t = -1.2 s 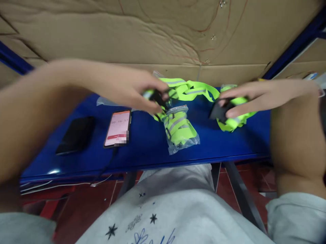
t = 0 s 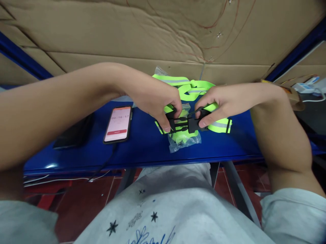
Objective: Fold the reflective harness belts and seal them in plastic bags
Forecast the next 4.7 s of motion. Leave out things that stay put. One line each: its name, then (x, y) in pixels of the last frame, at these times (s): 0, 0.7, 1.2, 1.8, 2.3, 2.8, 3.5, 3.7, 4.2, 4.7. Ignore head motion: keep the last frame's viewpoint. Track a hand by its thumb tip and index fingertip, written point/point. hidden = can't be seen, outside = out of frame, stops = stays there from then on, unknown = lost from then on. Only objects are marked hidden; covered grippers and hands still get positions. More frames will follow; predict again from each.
neon reflective harness belt: (193, 105) (191, 108) (208, 36) (191, 16) (176, 60) (154, 15) (164, 41) (161, 33) (172, 21) outside
left hand: (169, 130)/(170, 120) (179, 122)/(180, 107) (215, 19)/(226, 3) unknown
right hand: (200, 129)/(201, 126) (190, 119)/(192, 117) outside/(232, 2) unknown

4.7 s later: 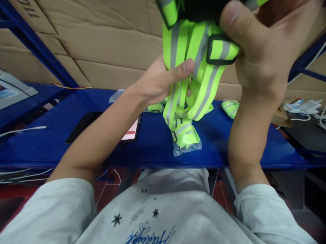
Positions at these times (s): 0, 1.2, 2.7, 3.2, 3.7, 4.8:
neon reflective harness belt: (194, 47) (186, 78) (193, 73) (211, 56) (188, 74) (196, 50)
left hand: (198, 56)/(201, 58) (198, 86)/(201, 79) (201, 96)/(208, 89) (218, 99)/(220, 96) (179, 47)/(196, 56) (211, 75)/(214, 63)
right hand: (222, 4)/outside (194, 81)/(181, 44) (199, 85)/(189, 53) unknown

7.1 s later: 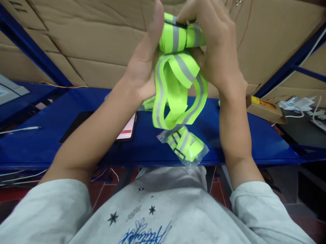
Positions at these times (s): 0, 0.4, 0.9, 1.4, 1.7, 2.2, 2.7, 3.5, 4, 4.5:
neon reflective harness belt: (179, 61) (181, 59) (182, 59) (175, 47) (180, 47) (176, 56) (183, 67) (183, 70) (178, 45) (158, 35)
left hand: (164, 14)/(201, 27) (187, 76)/(191, 57) (180, 81)/(185, 61) (186, 76)/(192, 71) (197, 81)/(196, 80) (195, 89)/(193, 85) (174, 29)/(203, 51) (181, 87)/(194, 66) (163, 37)/(184, 38) unknown
right hand: (191, 42)/(177, 32) (193, 53)/(190, 22) (180, 65)/(175, 23) (172, 47)/(172, 7) (178, 48)/outside (174, 65)/(168, 31) (190, 65)/(176, 50) (185, 75)/(180, 49) (185, 52)/(162, 31) (174, 34)/(147, 3)

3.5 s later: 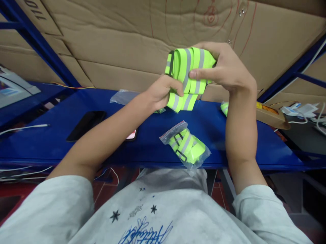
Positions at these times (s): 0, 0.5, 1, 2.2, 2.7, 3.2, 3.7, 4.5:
neon reflective harness belt: (187, 75) (184, 52) (166, 43) (210, 102) (209, 107) (216, 104) (214, 141) (198, 149)
clear zip plastic bag: (124, 98) (124, 98) (124, 98) (124, 98) (128, 90) (173, 108) (186, 109) (181, 107)
bagged neon harness belt: (187, 146) (187, 146) (187, 146) (187, 146) (187, 146) (187, 146) (187, 146) (184, 133)
left hand: (186, 90)/(198, 71) (170, 44)/(190, 46) unknown
right hand: (190, 80)/(185, 55) (190, 58)/(170, 39) (181, 42)/(158, 15) (208, 98)/(209, 96) (208, 101)/(209, 100) (216, 96)/(214, 99) (219, 145)/(198, 128) (196, 158)/(182, 139)

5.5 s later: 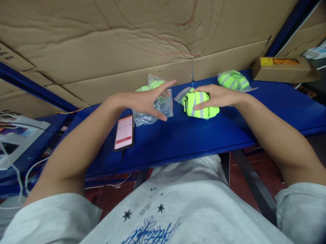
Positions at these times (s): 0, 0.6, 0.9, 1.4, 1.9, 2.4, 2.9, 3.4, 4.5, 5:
neon reflective harness belt: (201, 105) (198, 98) (197, 101) (199, 100) (195, 116) (192, 121) (192, 129) (191, 128) (186, 131) (185, 130)
clear zip plastic bag: (154, 108) (156, 115) (164, 122) (162, 129) (166, 122) (165, 125) (161, 131) (158, 135) (155, 140) (157, 138)
bagged neon harness belt: (186, 99) (192, 99) (195, 98) (201, 98) stops
left hand: (168, 119)/(174, 81) (171, 128)/(177, 90) (178, 136)/(184, 91) (176, 126)/(179, 125) (172, 120)/(175, 117) (183, 142)/(182, 106) (185, 146)/(182, 105) (187, 147)/(183, 114) (187, 147)/(183, 112) (172, 126)/(174, 126)
right hand: (195, 111)/(191, 99) (187, 99)/(188, 91) (187, 99)/(187, 94) (188, 99)/(189, 94) (184, 117)/(186, 110) (180, 118)/(187, 118) (179, 120)/(185, 118) (178, 122)/(187, 120) (178, 119)/(180, 119) (179, 117)/(181, 121)

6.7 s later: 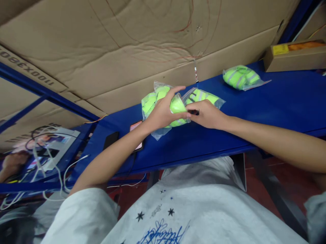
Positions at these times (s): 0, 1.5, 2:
neon reflective harness belt: (174, 110) (176, 134) (177, 140)
clear zip plastic bag: (170, 115) (175, 133) (176, 139)
left hand: (191, 115)/(184, 88) (167, 126)/(165, 127) (168, 126)/(176, 119)
right hand: (185, 114)/(191, 117) (179, 112)/(189, 114) (180, 116)/(182, 118)

